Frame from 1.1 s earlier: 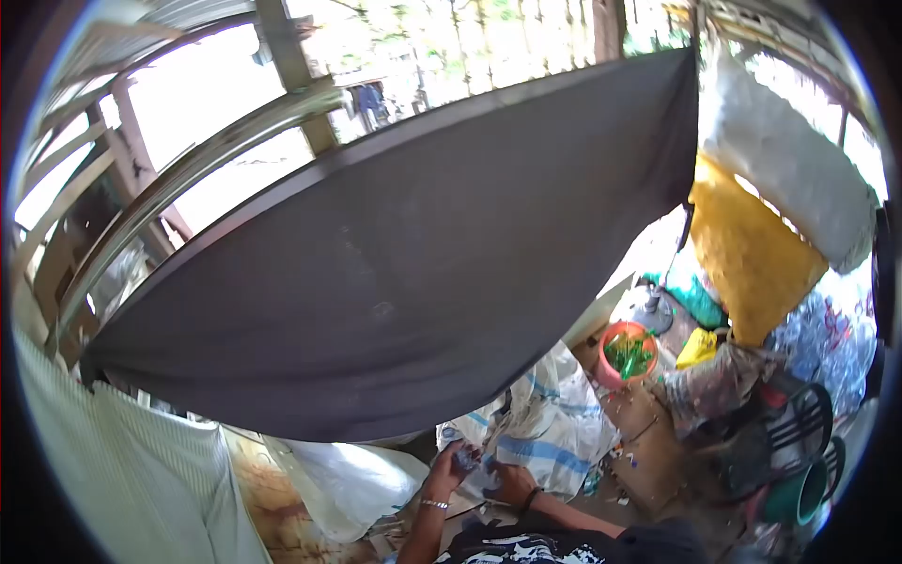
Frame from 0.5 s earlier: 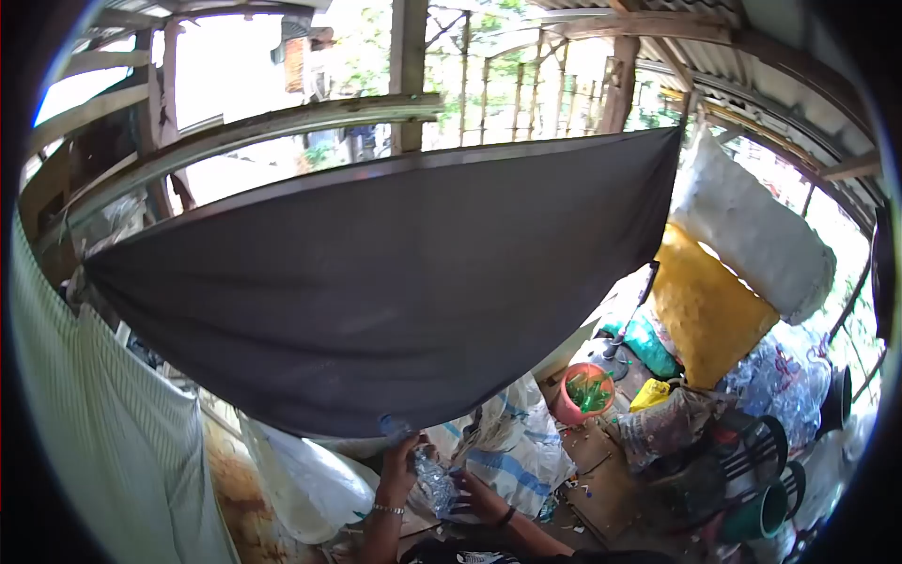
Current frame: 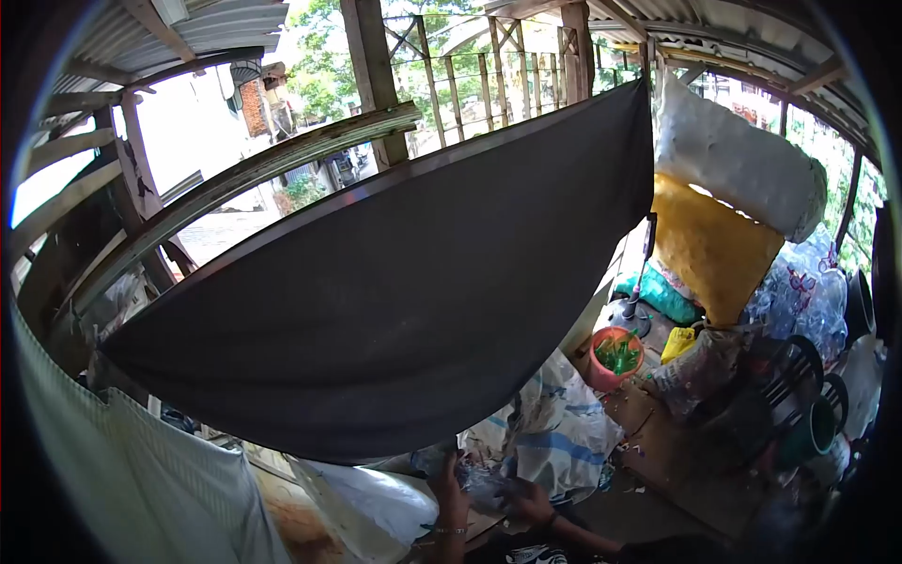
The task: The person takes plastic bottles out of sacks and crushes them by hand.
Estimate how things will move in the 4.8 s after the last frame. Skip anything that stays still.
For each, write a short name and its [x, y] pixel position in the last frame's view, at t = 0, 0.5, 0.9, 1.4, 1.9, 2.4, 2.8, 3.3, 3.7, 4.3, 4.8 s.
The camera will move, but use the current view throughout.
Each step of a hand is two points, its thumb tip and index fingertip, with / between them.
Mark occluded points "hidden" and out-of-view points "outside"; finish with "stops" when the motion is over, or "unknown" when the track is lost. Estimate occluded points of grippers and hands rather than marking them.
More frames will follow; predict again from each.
clear plastic bottle: [472, 481] [468, 464] [502, 434] [534, 412] [572, 442] [516, 423] [455, 422] [450, 448] [468, 463] [411, 474] [424, 494]
left hand: [467, 469]/[451, 453] [469, 437]/[464, 429] [516, 421]/[514, 422] [500, 385]/[505, 386] [549, 387]/[562, 398] [450, 411]/[457, 411] [410, 420]/[414, 420] [427, 417]/[422, 417] [479, 434]/[476, 429] [363, 465]/[363, 466] [408, 468]/[400, 464]
right hand: [508, 493]/[506, 483] [501, 485]/[490, 484] [517, 452]/[522, 452] [549, 427]/[554, 415] [583, 468]/[569, 461] [546, 450]/[549, 405] [503, 439]/[512, 402] [488, 433]/[474, 443] [461, 463]/[450, 496] [424, 489]/[432, 451] [443, 503]/[431, 492]

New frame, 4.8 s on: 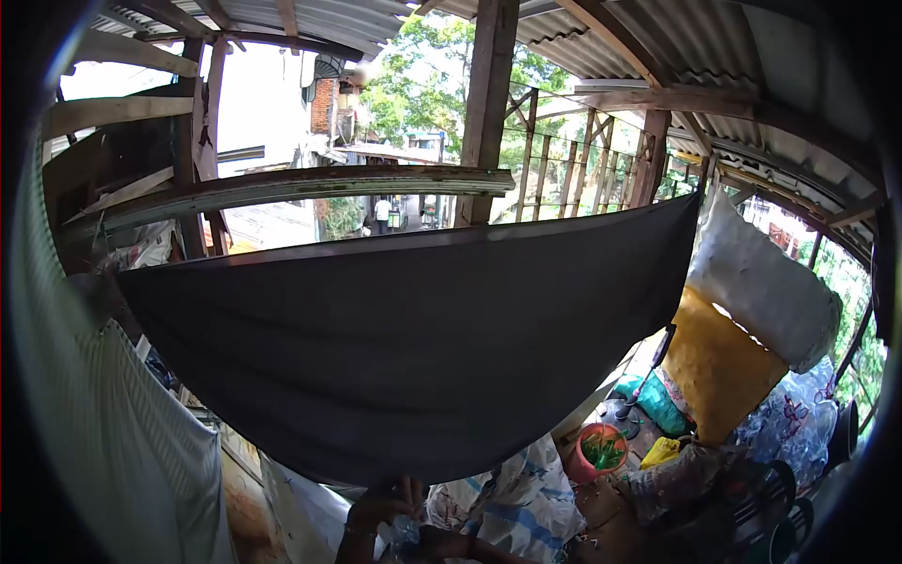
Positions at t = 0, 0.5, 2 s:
clear plastic bottle: [404, 534] [476, 509] [526, 501]
left hand: [410, 510]/[403, 505] [468, 474]/[465, 457] [545, 468]/[542, 466]
right hand: [413, 546]/[402, 533] [499, 528]/[481, 518] [519, 500]/[498, 511]

